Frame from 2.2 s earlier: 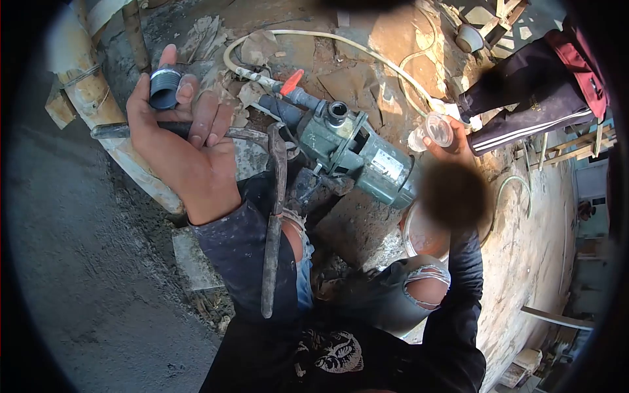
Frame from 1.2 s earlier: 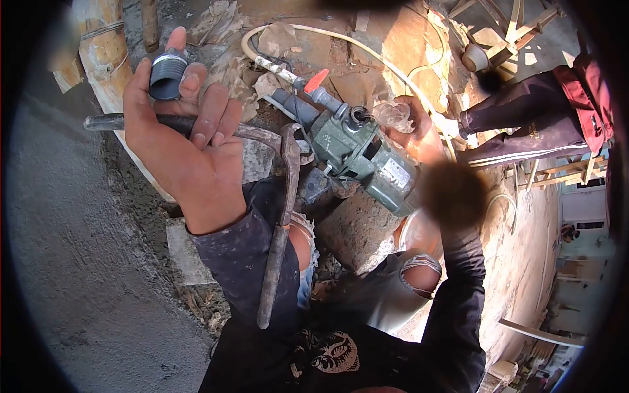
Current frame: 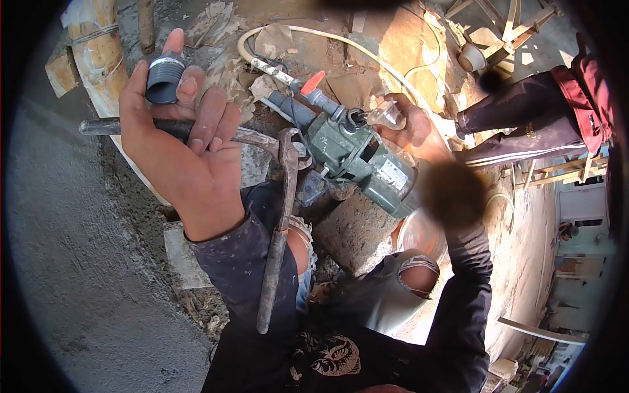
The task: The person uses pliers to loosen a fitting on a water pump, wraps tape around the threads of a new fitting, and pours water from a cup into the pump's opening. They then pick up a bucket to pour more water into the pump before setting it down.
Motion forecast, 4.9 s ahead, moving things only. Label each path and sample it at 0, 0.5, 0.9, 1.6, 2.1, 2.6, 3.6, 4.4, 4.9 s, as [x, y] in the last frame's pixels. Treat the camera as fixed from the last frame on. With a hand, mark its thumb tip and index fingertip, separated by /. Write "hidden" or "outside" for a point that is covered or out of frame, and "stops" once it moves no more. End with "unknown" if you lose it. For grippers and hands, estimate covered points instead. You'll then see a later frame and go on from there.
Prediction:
clear plastic cup: [386, 116] [390, 115] [436, 214] hidden hidden [393, 120] [390, 118] [404, 116] [421, 233]
long-handled metal pliers: [286, 152] [303, 150] [297, 152] [331, 148] [325, 156] [294, 156] [297, 151] [310, 153] [310, 154]
gray threaded pipe fitting: [165, 80] [185, 73] [200, 64] [226, 61] [211, 68] [175, 77] [192, 71] [203, 70] [224, 59]
left hand: [140, 72]/[188, 28] [163, 62]/[213, 23] [201, 55]/[234, 24] [210, 43]/[254, 15] [184, 62]/[234, 22] [146, 72]/[198, 25] [165, 61]/[215, 27] [184, 58]/[231, 28] [222, 51]/[256, 26]
right hand: [381, 123]/[388, 98] [382, 129]/[393, 100] [434, 212]/[441, 205] [417, 229]/[424, 224] [439, 179]/[455, 159] [385, 133]/[396, 107] [382, 130]/[393, 102] [390, 124]/[404, 107] [416, 234]/[431, 227]

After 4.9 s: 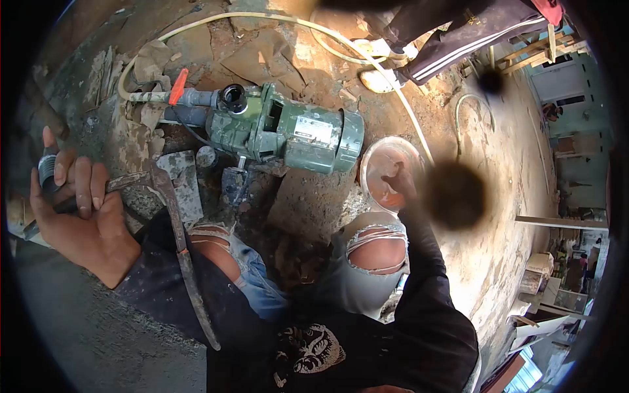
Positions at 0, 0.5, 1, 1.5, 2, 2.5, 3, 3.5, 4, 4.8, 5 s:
clear plastic cup: [388, 169] [387, 150] [382, 111] [260, 76] [257, 79] [247, 81] [244, 81] [249, 74] [401, 152] hidden hidden
long-handled metal pliers: [160, 179] [161, 177] [153, 179] [112, 210] [111, 212] [108, 217] [100, 225] [110, 217] [157, 182] [166, 181] [149, 192]
gray threaded pipe fitting: [47, 172] [46, 174] [46, 180] [35, 208] [37, 207] [37, 208] [36, 215] [38, 209] [45, 180] [45, 175] [42, 184]
left hand: [40, 173]/[54, 123] [33, 176]/[51, 121] [33, 184]/[47, 129] [23, 218]/[27, 163] [25, 218]/[30, 163] [24, 224]/[26, 180] [24, 225]/[27, 167] [25, 226]/[28, 178] [36, 180]/[50, 129] [29, 180]/[47, 120] [27, 189]/[42, 126]
right hand: [383, 173]/[397, 158] [371, 175]/[378, 162] [366, 128]/[381, 96] [255, 95]/[259, 59] [254, 100]/[258, 65] [246, 98]/[248, 64] [245, 95]/[246, 64] [241, 94]/[249, 63] [391, 152]/[405, 141] [388, 167]/[392, 156] [404, 148]/[412, 134]

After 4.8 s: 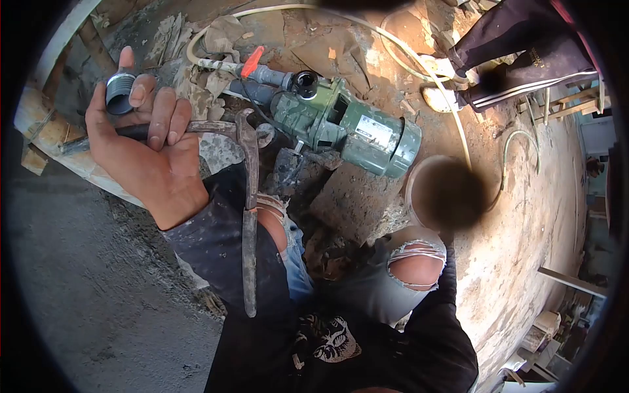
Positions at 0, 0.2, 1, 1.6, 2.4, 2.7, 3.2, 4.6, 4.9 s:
clear plastic cup: hidden hidden [338, 62] [331, 67] [325, 70] [329, 66] [463, 152] [375, 64] [336, 68]
long-handled metal pliers: [246, 134] [229, 137] [177, 153] [168, 156] [170, 155] [171, 155] [226, 140] [193, 144] [180, 145]
gray threaded pipe fitting: [120, 93] [113, 101] [93, 125] [94, 127] [96, 126] [94, 128] [110, 105] [101, 113] [96, 117]
left hand: [100, 92]/[137, 45] [94, 100]/[129, 49] [72, 133]/[92, 90] [75, 133]/[96, 83] [76, 135]/[91, 96] [74, 132]/[98, 80] [104, 103]/[130, 66] [80, 120]/[105, 69] [75, 119]/[99, 72]
right hand: [432, 184]/[438, 174] [451, 168]/[461, 156] [332, 80]/[337, 48] [326, 84]/[330, 54] [318, 85]/[323, 47] [318, 84]/[329, 47] [451, 150]/[468, 145] [364, 81]/[374, 49] [332, 84]/[338, 48]

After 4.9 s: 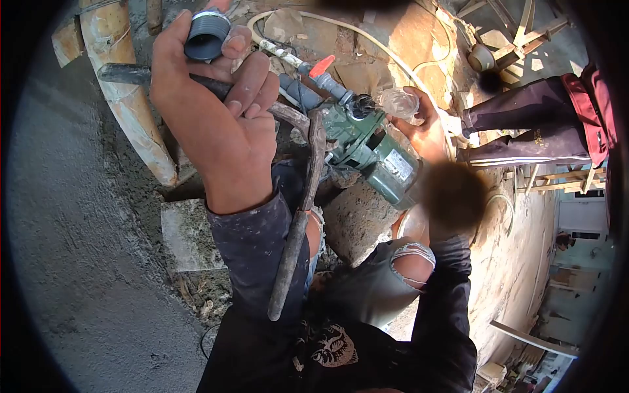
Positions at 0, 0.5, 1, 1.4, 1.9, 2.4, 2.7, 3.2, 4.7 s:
clear plastic cup: [399, 104] [395, 103] [397, 101] [396, 100] [391, 99] [463, 193] [419, 225] hidden [399, 104]
long-handled metal pliers: [316, 130] [305, 132] [304, 132] [293, 137] [300, 138] [321, 141] [329, 141] [346, 140] [309, 135]
gray threaded pipe fitting: [207, 36] [199, 39] [194, 40] [170, 48] [175, 47] [224, 36] [258, 29] [267, 30] [189, 42]
left hand: [179, 19]/outside [162, 27]/outside [154, 32]/outside [140, 47]/outside [144, 41]/outside [223, 26]/[268, 2] [260, 17]/[295, 1] [260, 15]/outside [145, 24]/outside
right hand: [391, 117]/[406, 88] [390, 113]/[402, 85] [392, 113]/[402, 82] [393, 113]/[404, 77] [391, 110]/[399, 75] [451, 191]/[472, 184] [418, 230]/[427, 215] [413, 226]/[424, 221] [398, 117]/[407, 84]

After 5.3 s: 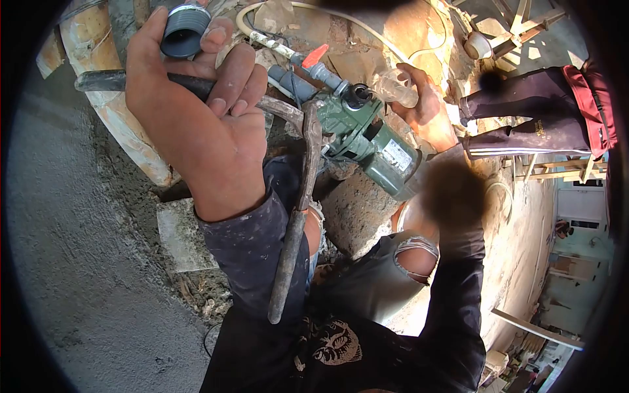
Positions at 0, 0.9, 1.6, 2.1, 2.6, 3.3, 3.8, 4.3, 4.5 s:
long-handled metal pliers: [311, 124] [314, 128] [344, 126] [355, 124] [342, 123] [304, 116] [302, 114] [299, 116] [306, 112]
gray threaded pipe fitting: [185, 31] [184, 31] [231, 19] [251, 14] [224, 23] [172, 34] [174, 31] [167, 34] [175, 30]
left hand: [130, 22]/outside [154, 21]/outside [210, 0]/outside outside [195, 8]/outside [143, 31]/outside [140, 31]/outside [135, 31]/outside [143, 26]/outside
right hand: [397, 103]/[402, 63] [395, 98]/[392, 58] [429, 209]/[444, 200] [401, 219]/[412, 209] [448, 160]/[464, 145] [391, 100]/[404, 68] [399, 100]/[405, 64] [401, 97]/[404, 58] [397, 98]/[398, 60]

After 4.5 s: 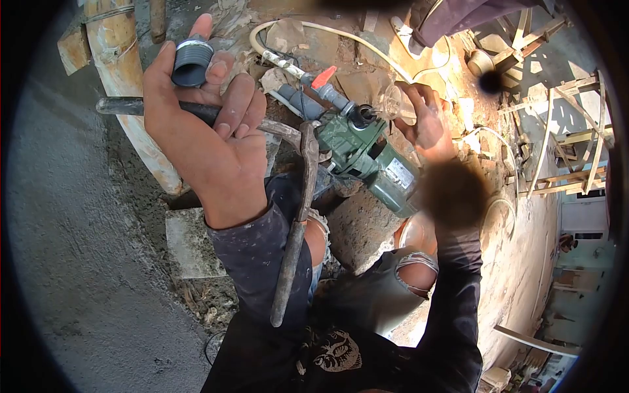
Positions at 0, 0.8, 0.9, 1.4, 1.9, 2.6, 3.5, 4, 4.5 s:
clear plastic cup: [395, 102] [426, 231] [418, 236] [409, 241] [452, 191] [402, 113] [407, 114] [404, 112] [432, 228]
long-handled metal pliers: [308, 142] [314, 151] [318, 152] [321, 153] [325, 155] [310, 151] [310, 158] [318, 157] [330, 153]
gray threaded pipe fitting: [192, 63] [235, 58] [245, 56] [255, 51] [241, 56] [188, 65] [185, 72] [194, 71] [244, 58]
left hand: [163, 58]/[214, 16] [236, 52]/[266, 22] [247, 48]/[277, 20] [257, 43]/[288, 18] [233, 44]/[277, 18] [155, 59]/[212, 19] [154, 68]/[210, 19] [165, 63]/[223, 19] [239, 43]/[279, 17]
right hand: [399, 119]/[400, 83] [423, 234]/[431, 219] [415, 240]/[419, 226] [405, 241]/[411, 233] [440, 197]/[460, 185] [395, 125]/[411, 96] [403, 123]/[416, 90] [399, 125]/[412, 92] [435, 227]/[454, 221]

